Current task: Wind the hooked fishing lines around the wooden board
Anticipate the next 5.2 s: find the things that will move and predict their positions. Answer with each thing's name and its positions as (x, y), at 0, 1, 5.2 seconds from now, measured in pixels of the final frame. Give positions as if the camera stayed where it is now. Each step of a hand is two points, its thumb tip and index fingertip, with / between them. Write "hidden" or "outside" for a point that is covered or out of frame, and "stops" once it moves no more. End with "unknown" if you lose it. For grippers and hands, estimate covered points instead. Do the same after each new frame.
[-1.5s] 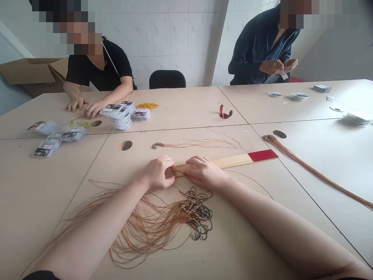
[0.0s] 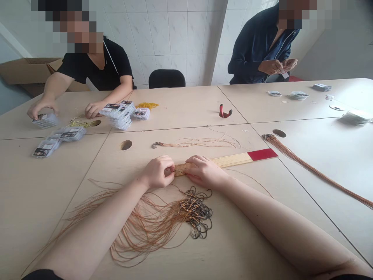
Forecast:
orange fishing line with hook: (185, 170) (188, 143) hidden
left hand: (172, 173)/(172, 174) (155, 148)/(154, 151) unknown
right hand: (190, 174)/(186, 175) (223, 145)/(221, 147) unknown

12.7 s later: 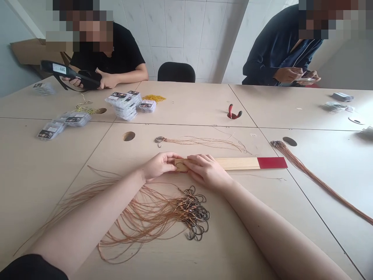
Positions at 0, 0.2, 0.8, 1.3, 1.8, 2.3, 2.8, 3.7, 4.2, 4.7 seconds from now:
wooden board with red end: (231, 163) (231, 165) (233, 166) (233, 167) (235, 167) (235, 167) (235, 167) (235, 167) (235, 167) (246, 173)
right hand: (192, 171)/(183, 163) (192, 172)/(183, 162) (192, 172)/(183, 163) (193, 172)/(183, 162) (194, 172)/(184, 159) (194, 172)/(185, 159) (194, 172)/(185, 159) (194, 171)/(185, 157) (191, 172)/(184, 158) (198, 173)/(189, 175)

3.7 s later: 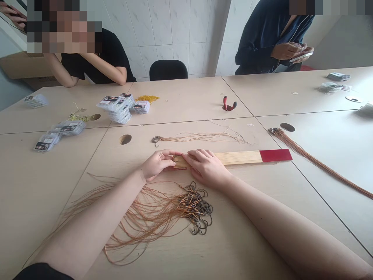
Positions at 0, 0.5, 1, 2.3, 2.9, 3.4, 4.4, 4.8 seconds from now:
wooden board with red end: (233, 159) (232, 159) (244, 164) (237, 161) (263, 180) (243, 160) (235, 161) (241, 155)
orange fishing line with hook: (184, 161) (184, 161) (187, 166) (186, 158) (213, 158) (191, 147) (185, 162) (186, 162)
left hand: (176, 164)/(183, 155) (176, 164)/(182, 156) (178, 168)/(184, 163) (175, 162)/(181, 158) (172, 164)/(182, 157) (173, 156)/(182, 159) (182, 166)/(187, 162) (181, 168)/(188, 160)
right hand: (192, 167)/(182, 155) (190, 169)/(182, 156) (196, 169)/(188, 171) (193, 166)/(185, 155) (241, 180)/(214, 150) (205, 163)/(192, 145) (193, 170)/(185, 157) (198, 167)/(185, 162)

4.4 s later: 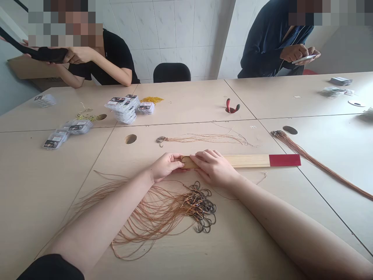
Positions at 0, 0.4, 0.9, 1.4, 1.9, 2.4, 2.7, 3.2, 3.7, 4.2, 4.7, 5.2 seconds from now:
wooden board with red end: (240, 161) (246, 155) (241, 159) (241, 160) (241, 161) (242, 161) (241, 161) (241, 162) (242, 163) stops
left hand: (187, 165)/(192, 162) (186, 167)/(193, 159) (186, 166)/(191, 151) (184, 163)/(193, 156) (185, 161)/(193, 156) (185, 165)/(192, 157) (187, 165)/(191, 157) (186, 165)/(191, 162) (186, 165)/(190, 163) (186, 165)/(191, 162) stops

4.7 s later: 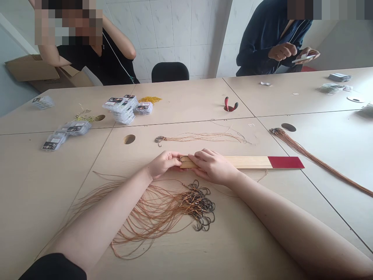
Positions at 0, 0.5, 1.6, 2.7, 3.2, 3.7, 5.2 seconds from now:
orange fishing line with hook: (189, 161) (189, 161) (189, 162) (190, 165) (190, 165) (190, 165) (197, 137)
left hand: (183, 164)/(190, 160) (183, 159)/(190, 159) (180, 159)/(180, 158) (179, 166)/(186, 154) (179, 166)/(184, 149) (178, 165)/(185, 151) (167, 146)/(165, 144)
right hand: (194, 170)/(189, 157) (194, 170)/(188, 156) (195, 170)/(187, 160) (195, 169)/(188, 165) (196, 169)/(188, 165) (196, 169)/(188, 165) (229, 133)/(225, 134)

